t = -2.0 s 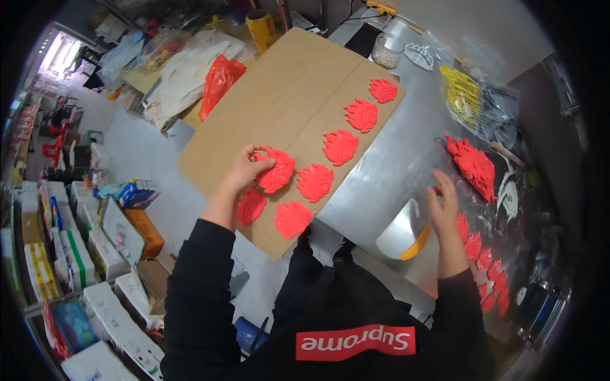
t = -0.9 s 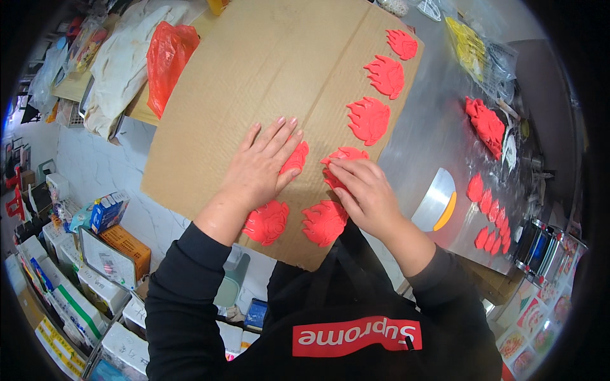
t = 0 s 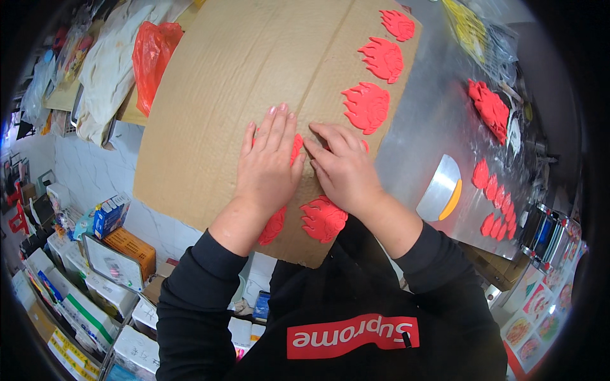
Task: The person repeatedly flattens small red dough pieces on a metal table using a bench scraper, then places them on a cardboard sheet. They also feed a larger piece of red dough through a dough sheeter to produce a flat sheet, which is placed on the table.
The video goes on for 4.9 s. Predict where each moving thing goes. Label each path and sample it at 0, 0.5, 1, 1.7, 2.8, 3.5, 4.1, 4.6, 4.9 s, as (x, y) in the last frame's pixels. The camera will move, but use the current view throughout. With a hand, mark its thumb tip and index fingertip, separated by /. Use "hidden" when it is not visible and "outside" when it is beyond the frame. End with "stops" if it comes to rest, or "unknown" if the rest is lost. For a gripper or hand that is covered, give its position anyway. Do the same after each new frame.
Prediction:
metal bench scraper with yellow handle: (441, 190) (441, 190) (441, 190) (441, 190) (425, 170) (458, 254) (458, 244) (459, 239) (460, 238)
left hand: (300, 154)/(291, 116) (294, 164)/(295, 126) (260, 160)/(243, 118) (307, 188)/(298, 141) (249, 158)/(239, 126) (464, 236)/(476, 227) (468, 234)/(479, 219) stops
right hand: (319, 159)/(311, 139) (308, 171)/(303, 140) (312, 174)/(310, 143) (372, 195)/(376, 162) (427, 188)/(442, 178) (457, 265)/(453, 259) (458, 254)/(452, 249) (457, 249)/(451, 244) (458, 245)/(452, 241)

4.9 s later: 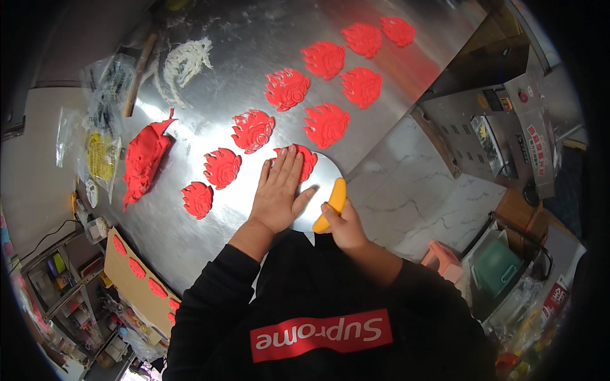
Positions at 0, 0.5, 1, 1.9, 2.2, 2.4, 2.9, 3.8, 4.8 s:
metal bench scraper with yellow handle: (321, 193) (317, 187) (248, 217) (204, 259) (206, 258) (208, 261) (263, 234) (238, 216) (232, 218)
red flame-shaped dough piece: (296, 164) (287, 159) (185, 249) (159, 298) (161, 295) (155, 301) stops
red flame-shaped dough piece: (197, 200) (197, 200) (197, 200) (197, 200) (197, 200) (197, 200) (197, 200) (201, 195) (159, 271)
left hand: (312, 190)/(299, 153) (310, 190)/(286, 146) (184, 241)/(191, 232) (158, 293)/(161, 290) (158, 294)/(158, 294) (151, 287)/(140, 287) (144, 281)/(132, 282) (221, 212)/(206, 187) (153, 271)/(159, 254)
right hand: (328, 203)/(330, 195) (315, 212)/(319, 193) (257, 231)/(260, 212) (202, 265)/(208, 251) (205, 264)/(211, 250) (208, 268)/(214, 255) (271, 246)/(274, 231) (229, 235)/(233, 225) (235, 222)/(238, 210)

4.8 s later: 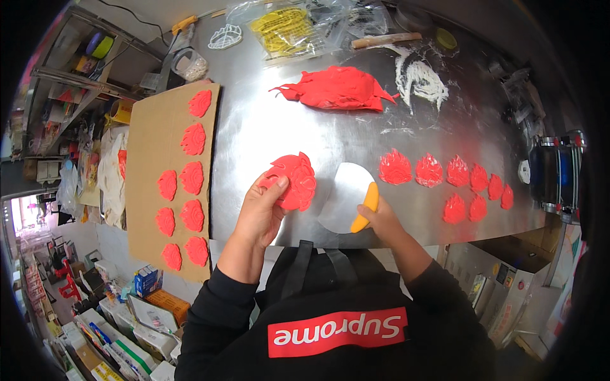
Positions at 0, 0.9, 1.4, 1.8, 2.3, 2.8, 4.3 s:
metal bench scraper with yellow handle: (348, 199) (360, 184) (360, 184) (360, 184) (360, 184) (360, 184) (389, 212)
red flame-shaped dough piece: (293, 182) (272, 179) (161, 154) (173, 149) (173, 148) hidden (170, 149)
left hand: (284, 176)/(290, 166) (260, 178)/(280, 164) (161, 149)/(167, 146) (173, 143)/(175, 142) (174, 144)/(176, 143) (183, 132)/(176, 120) (388, 197)/(395, 173)
right hand: (358, 207)/(359, 199) (306, 197)/(311, 151) (322, 187)/(325, 161) (301, 196)/(307, 170) (300, 196)/(305, 173) (299, 206)/(302, 186) (387, 220)/(385, 218)

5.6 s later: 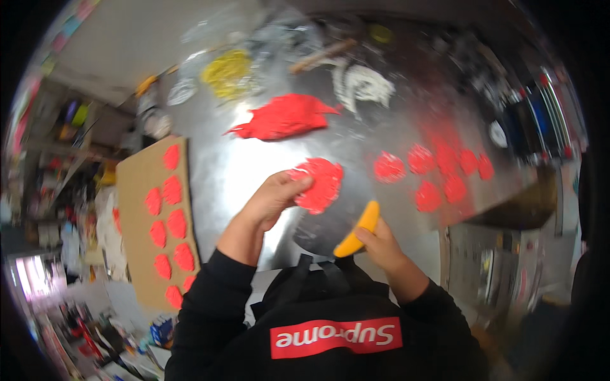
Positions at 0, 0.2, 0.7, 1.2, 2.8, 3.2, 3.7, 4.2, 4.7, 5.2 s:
metal bench scraper with yellow handle: (338, 221) (304, 229) (275, 207) (272, 203) (363, 226) (390, 206) (387, 204) (384, 196) (389, 229) (401, 229)
red flame-shaped dough piece: (317, 185) (266, 205) (146, 171) (156, 167) stops
red flame-shaped dough piece with flour marks: (389, 168) (389, 168) (389, 168) (389, 168) (389, 168) (389, 168) (389, 168) (388, 163) (381, 177) (379, 175)
left hand: (308, 176)/(317, 179) (267, 198)/(277, 200) (148, 167)/(155, 165) (158, 163)/(161, 168) (174, 146)/(166, 131) (383, 195)/(389, 169) (394, 195)/(396, 168) (384, 156)/(374, 139) (372, 173)/(353, 164) (377, 173)/(364, 162)
right hand: (355, 229)/(353, 218) (328, 226)/(324, 216) (300, 208)/(304, 204) (295, 203)/(299, 202) (379, 238)/(375, 229) (391, 218)/(387, 216) (381, 212)/(379, 209) (385, 207)/(383, 204) (397, 244)/(396, 237) (410, 245)/(408, 236)

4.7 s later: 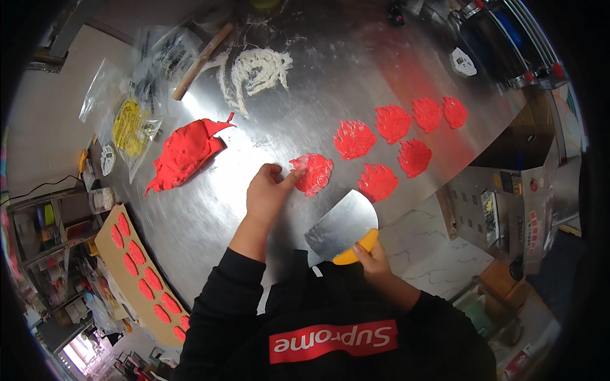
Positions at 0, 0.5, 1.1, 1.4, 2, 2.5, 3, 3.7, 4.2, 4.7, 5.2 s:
metal bench scraper with yellow handle: (342, 228) (355, 223) (361, 217) (314, 222) (280, 253) stops
red flame-shaped dough piece with flour marks: (312, 173) (308, 172) (307, 163) (275, 229) (210, 290) (208, 272) (212, 251) (197, 266) (198, 306) (183, 315) (188, 313)
left hand: (298, 174)/(277, 169) (306, 170)/(287, 163) (303, 168)/(296, 167) (256, 240)/(248, 224) (194, 311)/(187, 300) (190, 290)/(176, 270) (193, 269)/(184, 255) (161, 292)/(168, 285) (172, 329)/(175, 325) stops
right hand: (353, 245)/(353, 234) (369, 243)/(367, 231) (376, 235)/(372, 225) (328, 225)/(326, 219) (193, 308)/(190, 293) (187, 282)/(188, 274) (169, 235)/(170, 230) (174, 234)/(163, 219) (183, 308)/(183, 301) (195, 322)/(197, 317) (195, 325)/(197, 320)

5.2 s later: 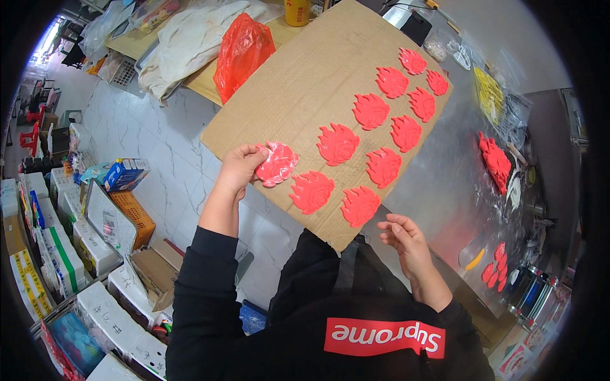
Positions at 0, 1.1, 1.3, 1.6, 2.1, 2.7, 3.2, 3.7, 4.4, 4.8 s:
metal bench scraper with yellow handle: (471, 255) (471, 255) (471, 255) (471, 255) (471, 255) (473, 253) (479, 299) (478, 292) (482, 289) (491, 290)
brown cardboard sheet: (324, 119) (333, 117) (341, 115) (333, 111) (358, 127) (433, 140) stops
left hand: (266, 150)/(265, 154) (298, 146)/(290, 118) (249, 138)/(223, 125) (203, 120)/(204, 123) (223, 146)/(222, 146) (410, 196)/(408, 175) (475, 273)/(484, 263) (473, 281)/(482, 272) (474, 283)/(482, 272) (485, 288)/(492, 274)
right hand: (395, 224)/(387, 217) (362, 232)/(353, 218) (358, 230)/(350, 217) (342, 236)/(337, 226) (371, 255)/(364, 243) (462, 257)/(469, 258) (461, 302)/(459, 295) (462, 293)/(456, 290) (469, 284)/(466, 278) (475, 286)/(475, 281)

